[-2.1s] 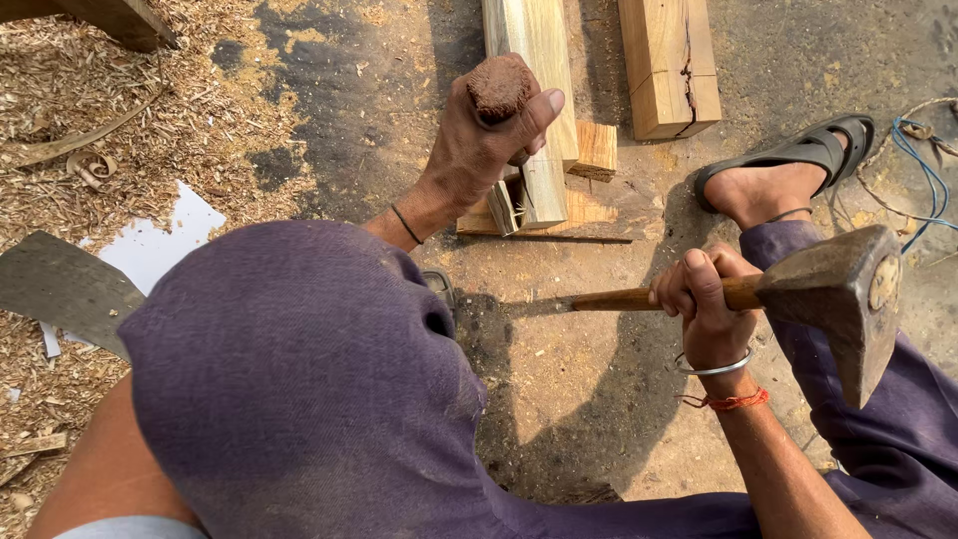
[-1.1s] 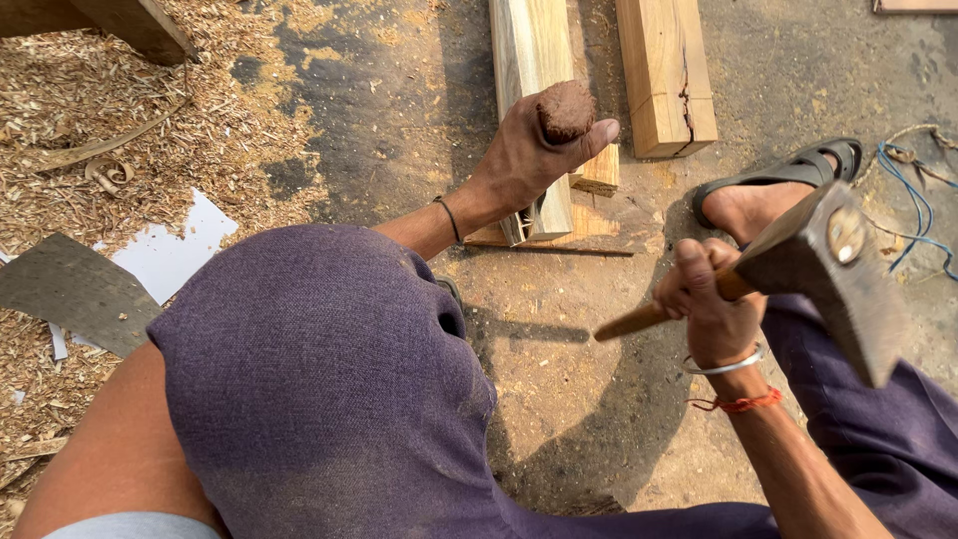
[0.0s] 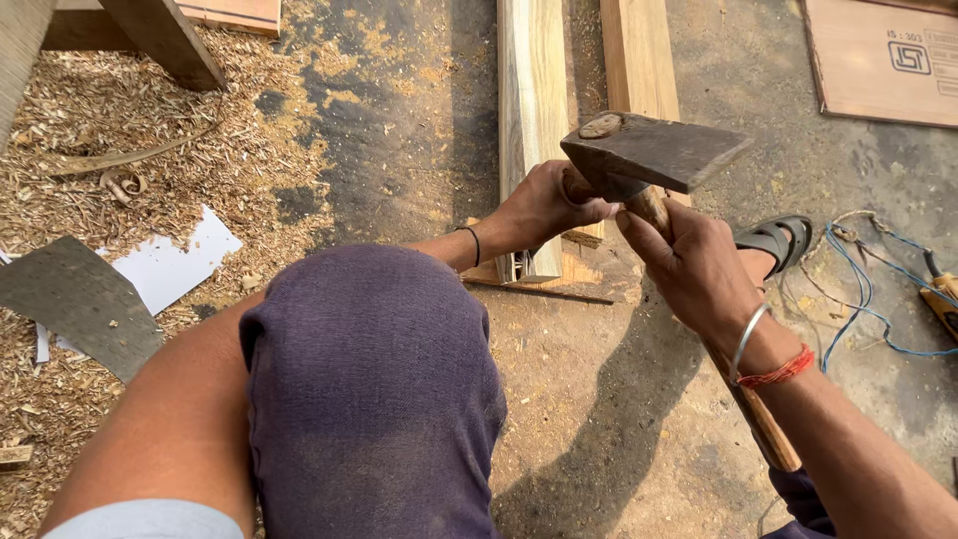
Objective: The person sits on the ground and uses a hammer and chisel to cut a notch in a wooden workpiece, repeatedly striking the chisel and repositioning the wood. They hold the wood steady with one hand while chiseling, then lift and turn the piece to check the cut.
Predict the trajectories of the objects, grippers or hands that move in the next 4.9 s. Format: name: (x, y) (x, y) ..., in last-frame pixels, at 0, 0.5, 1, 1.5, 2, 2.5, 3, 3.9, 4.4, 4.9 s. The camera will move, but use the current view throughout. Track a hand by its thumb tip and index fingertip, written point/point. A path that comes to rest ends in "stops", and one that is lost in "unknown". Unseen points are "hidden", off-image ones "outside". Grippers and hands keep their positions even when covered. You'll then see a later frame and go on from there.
adze-style hammer with wooden handle: (636, 177) (643, 172) (627, 193) (740, 262) (789, 277) (735, 181) (656, 262) (734, 369) stops
chisel with worn wooden handle: (575, 186) (583, 184) (573, 192) (585, 192) (581, 199) (574, 204) (514, 236) (520, 177) (523, 181) (527, 182)
left hand: (615, 211)/(601, 197) (616, 212)/(602, 203) (620, 215)/(604, 209) (617, 223)/(591, 219) (613, 228)/(593, 222) (605, 232)/(586, 223) (562, 247)/(535, 248) (573, 185)/(546, 197) (573, 191)/(545, 201) (577, 195)/(547, 205)
right hand: (635, 223)/(651, 258) (637, 212)/(645, 256) (685, 216)/(679, 251) (773, 178)/(740, 221) (878, 150)/(823, 218) (718, 225)/(693, 273) (621, 297)/(631, 316) (653, 316)/(652, 348) stops

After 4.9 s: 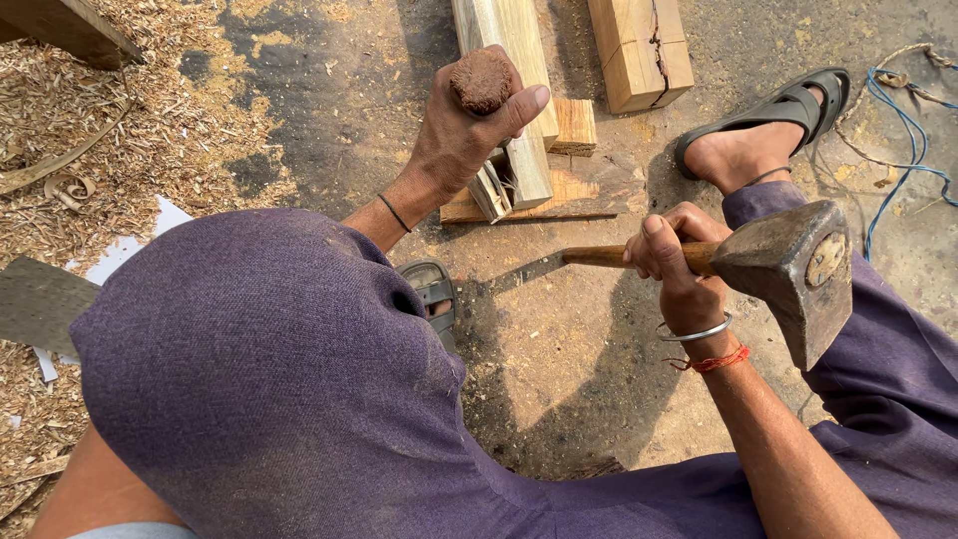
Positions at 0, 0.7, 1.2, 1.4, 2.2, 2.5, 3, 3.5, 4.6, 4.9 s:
adze-style hammer with wooden handle: (751, 260) (639, 62) outside (624, 52) (738, 241) (746, 269) (760, 244) (752, 263) (742, 257) (734, 206)
chisel with worn wooden handle: (485, 96) (554, 78) (559, 72) (549, 82) (548, 116) (533, 158) (349, 55) (479, 78) (502, 82) (541, 77)
left hand: (544, 98)/(515, 118) (603, 93)/(588, 89) (606, 96)/(576, 106) (601, 102)/(586, 96) (585, 124)/(557, 131) (570, 172)/(540, 170) outside/(340, 12) (536, 79)/(513, 95) (554, 94)/(529, 106) (589, 93)/(565, 95)
right hand: (654, 220)/(656, 252) (640, 115)/(658, 148) (647, 71)/(659, 112) (627, 101)/(651, 155) (644, 222)/(659, 249) (659, 237)/(666, 270) (673, 211)/(678, 249) (661, 227)/(668, 262) (653, 227)/(661, 256) (643, 199)/(654, 227)

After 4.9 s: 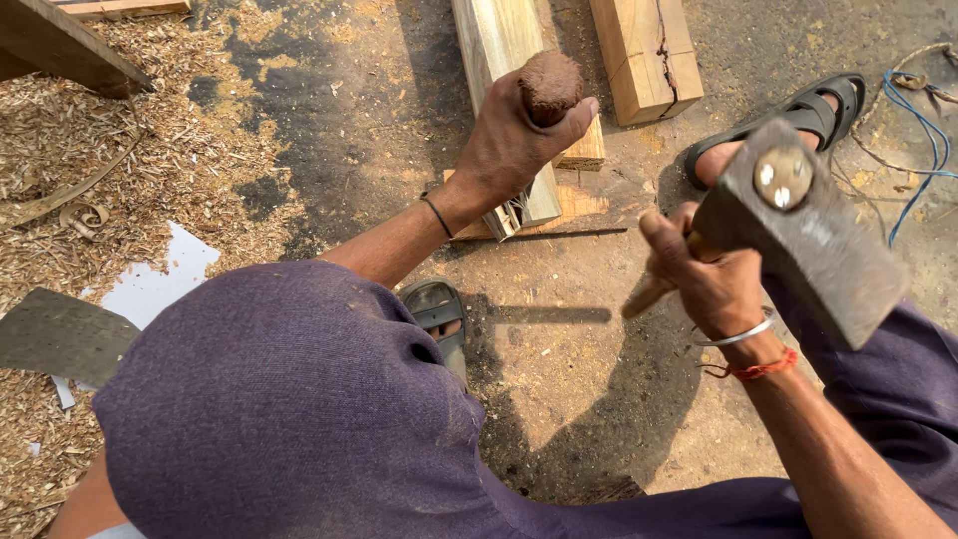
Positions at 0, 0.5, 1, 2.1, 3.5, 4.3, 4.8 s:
adze-style hammer with wooden handle: (748, 225) (702, 63) (686, 42) (671, 50) (617, 136) (804, 271) (786, 262)
chisel with worn wooden handle: (546, 96) (580, 90) (579, 92) (570, 109) (549, 140) (528, 165) (494, 115)
left hand: (596, 111)/(571, 113) (617, 111)/(598, 106) (610, 113)/(591, 118) (606, 133)/(594, 127) (589, 157)/(575, 148) (579, 161)/(551, 160) (543, 120)/(524, 140)
right hand: (654, 218)/(665, 245) (708, 106)/(700, 167) (705, 101)/(716, 169) (699, 99)/(708, 167) (623, 167)/(641, 195) (707, 238)/(715, 278) (688, 232)/(699, 268)

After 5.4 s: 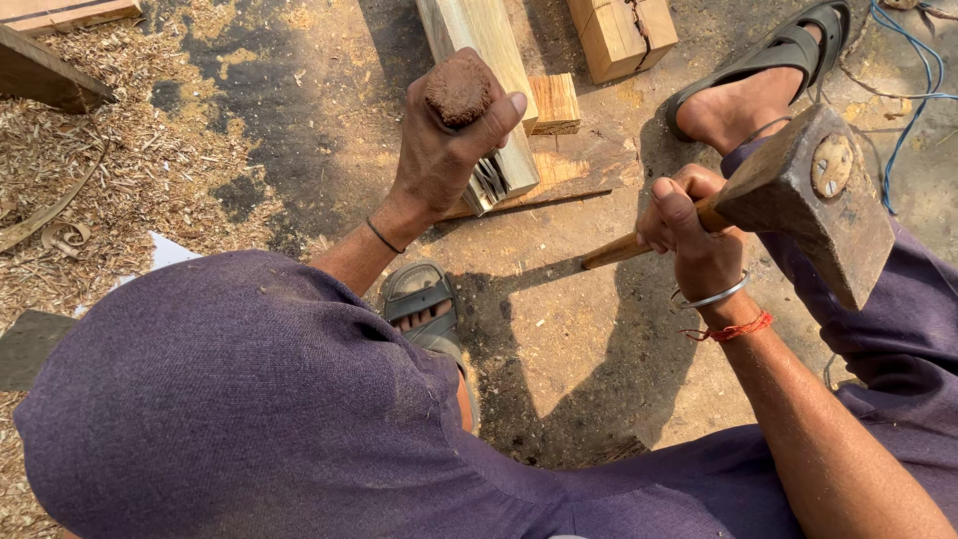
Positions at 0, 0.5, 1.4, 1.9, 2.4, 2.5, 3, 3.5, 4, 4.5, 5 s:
adze-style hammer with wooden handle: (760, 202) (771, 72) outside (670, 102) (737, 222) (743, 225) (747, 224) (749, 224) (695, 91) outside (629, 15)
chisel with worn wooden handle: (461, 105) (499, 112) (539, 104) (540, 125) (412, 120) (457, 106) (467, 84) (458, 87) (478, 71) (534, 48) (541, 45)
left hand: (518, 104)/(497, 122) (554, 123)/(520, 133) (580, 122)/(561, 117) (572, 145)/(560, 127) (451, 112)/(438, 128) (503, 106)/(478, 123) (526, 91)/(499, 101) (517, 90)/(492, 101) (537, 86)/(513, 89) (577, 74)/(565, 57) (578, 70)/(574, 52)
right hand: (663, 186)/(676, 222) (672, 145)/(677, 190) (719, 66)/(707, 143) (602, 143)/(619, 155) (639, 196)/(654, 226) (648, 197)/(659, 226) (650, 192)/(661, 222) (654, 193)/(662, 225) (629, 147)/(641, 148) (591, 74)/(616, 96) (583, 78)/(608, 101)

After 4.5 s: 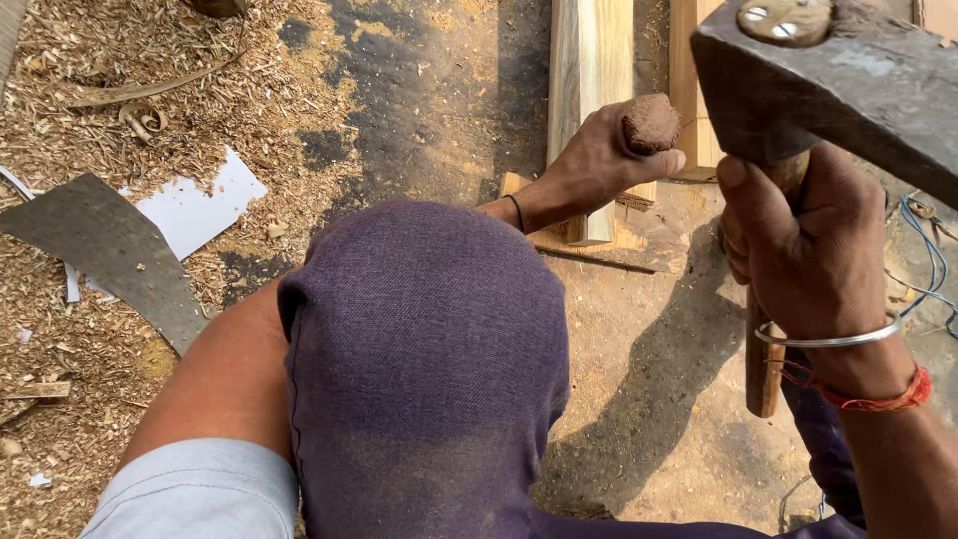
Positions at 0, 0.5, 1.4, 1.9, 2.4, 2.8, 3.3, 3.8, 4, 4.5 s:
adze-style hammer with wooden handle: (786, 127) (769, 140) (865, 123) (778, 144) (686, 170) (817, 159) (789, 345) (790, 338) (795, 339) (787, 297)
chisel with worn wooden handle: (645, 129) (654, 130) (645, 139) (640, 146) (617, 159) (627, 157) (573, 228) (578, 142) (582, 145) (598, 166)
left hand: (675, 165)/(667, 147) (678, 162)/(679, 146) (679, 168)/(658, 160) (669, 178)/(666, 159) (657, 183)/(654, 167) (652, 187)/(640, 174) (606, 228)/(584, 231) (622, 160)/(601, 165) (627, 167)/(606, 170) (639, 199)/(609, 191)
right hand: (728, 174)/(735, 199) (709, 173)/(718, 200) (755, 147)/(754, 207) (710, 178)/(723, 221) (716, 178)/(731, 216) (722, 179)/(732, 203) (708, 293)/(714, 321) (718, 289)/(725, 319) (726, 288)/(731, 321) (702, 266)/(710, 295)

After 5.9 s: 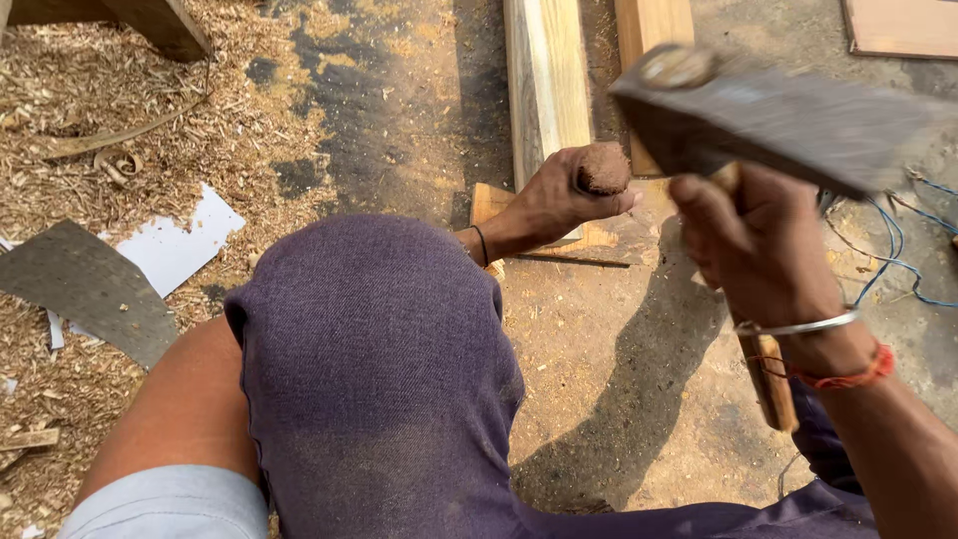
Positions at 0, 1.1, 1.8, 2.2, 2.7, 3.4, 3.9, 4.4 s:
adze-style hammer with wooden handle: (718, 147) (661, 197) (765, 225) (620, 201) (661, 203) (638, 181) (622, 189) (724, 169)
chisel with worn wooden handle: (599, 174) (577, 187) (560, 173) (548, 206) (563, 187) (562, 181) (569, 194) (578, 180)
left hand: (634, 204)/(622, 188) (607, 215)/(603, 201) (606, 201)/(571, 196) (597, 227)/(603, 200) (599, 214)/(597, 195) (608, 208)/(610, 174) (607, 211)/(611, 196) (612, 215)/(596, 197)
right hand: (691, 189)/(712, 225) (640, 210)/(660, 234) (726, 256)/(715, 297) (600, 236)/(639, 264) (621, 229)/(644, 249) (611, 206)/(629, 219) (616, 219)/(646, 249) (691, 211)/(695, 249)

